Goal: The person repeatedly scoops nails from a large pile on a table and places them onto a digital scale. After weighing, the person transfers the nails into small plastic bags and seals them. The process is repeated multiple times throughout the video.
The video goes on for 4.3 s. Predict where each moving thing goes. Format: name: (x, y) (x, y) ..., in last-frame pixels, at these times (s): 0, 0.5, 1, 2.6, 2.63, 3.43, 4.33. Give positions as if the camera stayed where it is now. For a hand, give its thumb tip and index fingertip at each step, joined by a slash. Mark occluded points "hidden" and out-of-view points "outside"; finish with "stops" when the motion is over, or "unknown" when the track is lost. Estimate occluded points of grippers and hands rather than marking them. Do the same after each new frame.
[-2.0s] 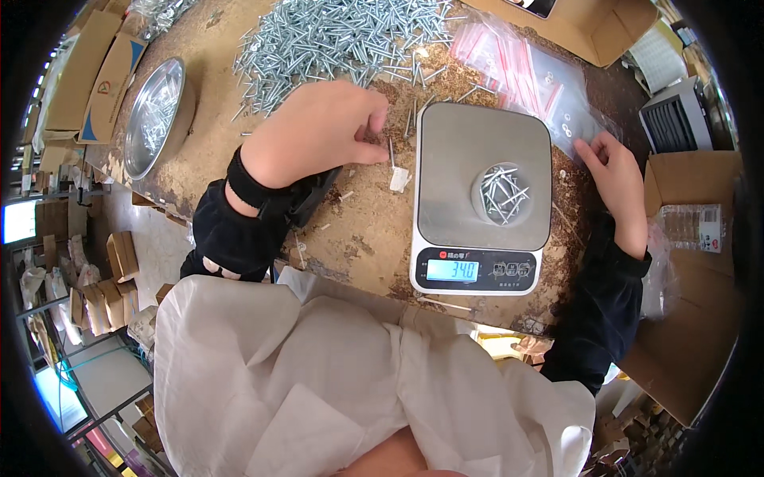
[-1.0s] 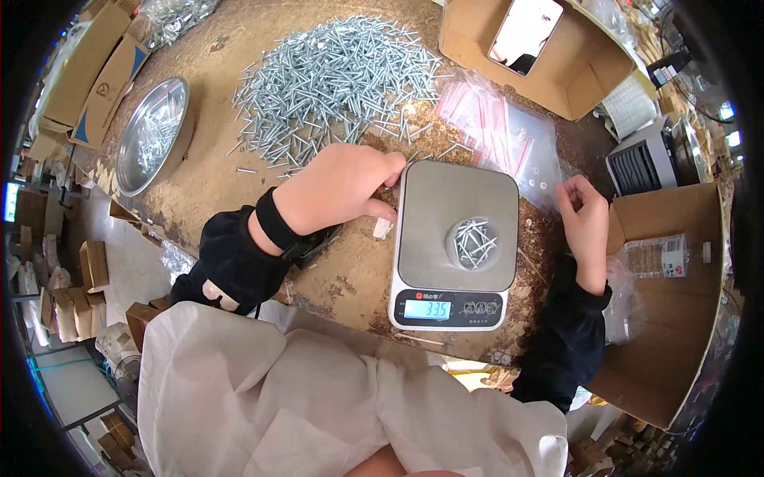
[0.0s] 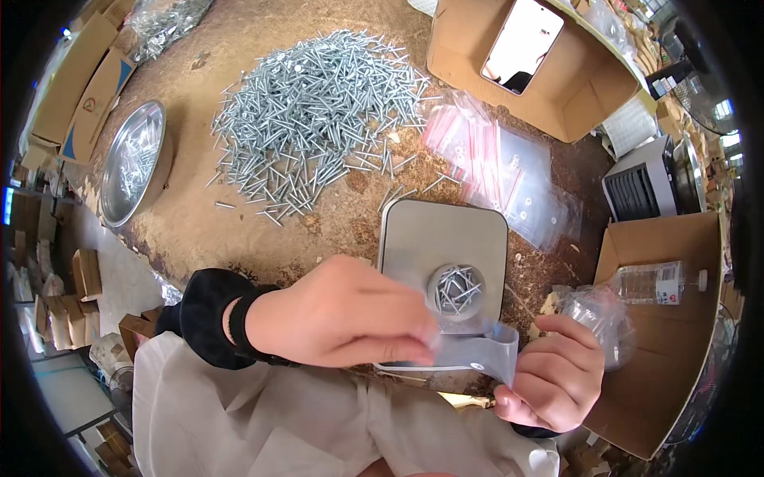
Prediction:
small translucent plastic cup: (456, 291) (456, 291) (456, 291) (456, 291) (456, 291) (464, 357) (483, 268)
small clear zip bag: (475, 352) (419, 341) (440, 359) (392, 263) (398, 266) (424, 339) (422, 305)
bunch of silver nails: (457, 290) (457, 290) (457, 290) (457, 290) (457, 290) (458, 348) (411, 309)
left hand: (419, 369)/(429, 341) (407, 433)/(412, 415) (424, 407)/(431, 414) (407, 281)/(412, 252) (404, 274)/(412, 255) (436, 375)/(458, 330) (445, 342)/(463, 300)
right hand: (491, 386)/(519, 374) (420, 416)/(425, 411) (441, 397)/(440, 402) (474, 321)/(494, 228) (469, 319)/(484, 228) (445, 386)/(483, 298) (467, 301)/(501, 217)

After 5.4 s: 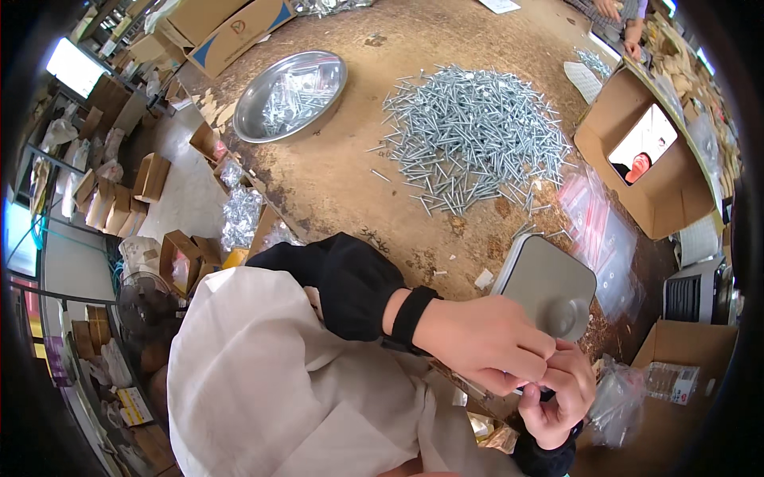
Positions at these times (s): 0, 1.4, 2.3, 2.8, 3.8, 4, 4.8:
bunch of silver nails: hidden hidden (507, 181) (555, 319) (549, 322) stops
left hand: (519, 383)/(517, 372) (450, 209)/(442, 169) (511, 198)/(511, 184) (547, 332)/(574, 306) (494, 189)/(493, 177) (493, 187)/(489, 179) (558, 319)/(563, 306)
right hand: (522, 382)/(535, 375) (555, 346)/(560, 344) (566, 330)/(606, 287) (533, 340)/(569, 296) (597, 307)/(610, 289) stops

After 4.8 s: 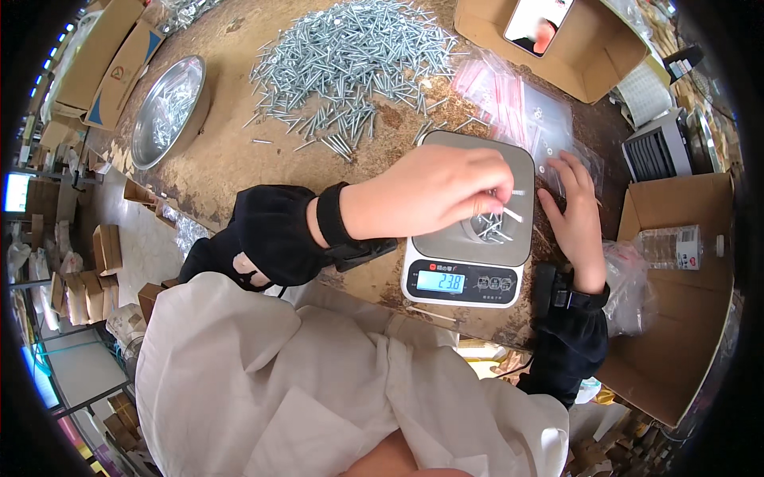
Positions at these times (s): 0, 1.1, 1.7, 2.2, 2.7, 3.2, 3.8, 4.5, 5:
small clear zip bag: hidden (557, 154) (560, 156) (561, 154) (562, 158) (533, 206) (516, 247) (476, 267) (438, 184)
pinch of silver nails: hidden hidden hidden (382, 108) (490, 200) hidden hidden hidden hidden
left hand: (495, 212)/(495, 195) (372, 109)/(369, 100) (374, 95)/(376, 89) (369, 104)/(364, 98) (493, 212)/(492, 198) (495, 235)/(519, 175) (482, 301)/(467, 271) (467, 242)/(440, 241) (468, 240)/(486, 187)
right hand: (547, 192)/(555, 162) (566, 179)/(562, 171) (563, 179)/(559, 169) (564, 180)/(560, 167) (564, 181)/(562, 167) (513, 258)/(514, 237) (478, 275)/(483, 272) (480, 289)/(486, 293) (491, 271)/(532, 206)

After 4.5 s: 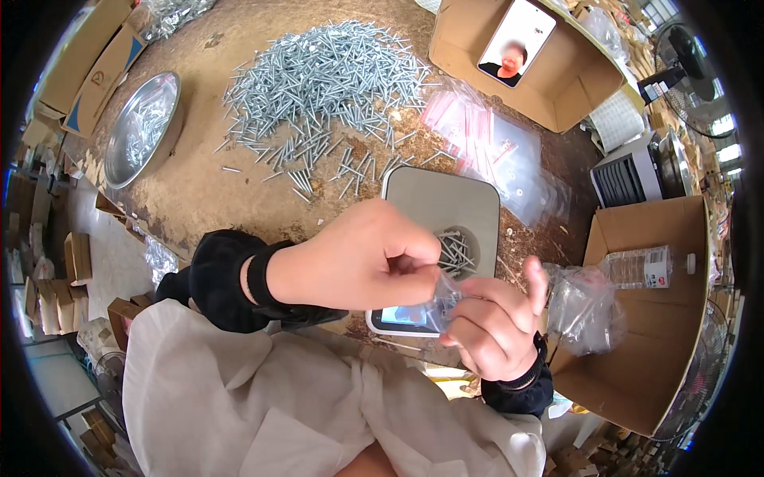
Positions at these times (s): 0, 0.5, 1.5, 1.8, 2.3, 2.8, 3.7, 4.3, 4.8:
small translucent plastic cup: (455, 252) (455, 252) (477, 308) (485, 303) (522, 280) (484, 235) stops
small clear zip bag: (439, 303) (402, 228) (437, 289) (440, 283) (434, 266) (417, 232) (421, 273) (417, 285) (414, 291)
bunch of silver nails: (454, 253) (454, 253) (452, 290) (449, 287) (432, 267) (416, 233) (418, 275) (414, 287) (415, 288)
left hand: (430, 281)/(404, 280) (431, 282)/(450, 231) (449, 325)/(471, 284) (450, 324)/(471, 281) (458, 306)/(466, 276) (439, 255)/(461, 196) (439, 294)/(480, 243) (437, 304)/(471, 270) (435, 304)/(467, 277)
right hand: (444, 322)/(449, 327) (454, 307)/(495, 248) (432, 338)/(496, 237) (468, 350)/(505, 223) (541, 307)/(530, 209) (445, 292)/(454, 263) (547, 182)/(550, 171) (496, 83)/(515, 64) (500, 82)/(511, 80)

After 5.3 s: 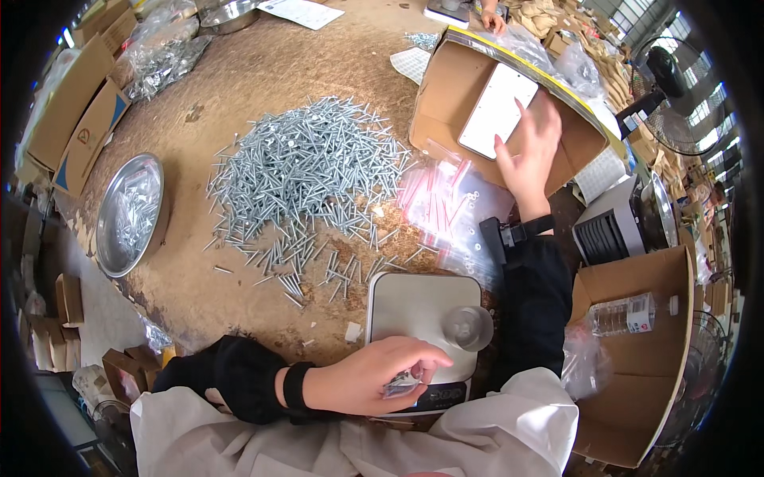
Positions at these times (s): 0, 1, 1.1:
right hand: (500, 133)/(519, 99) (498, 139)/(505, 141) (499, 138)/(506, 139)

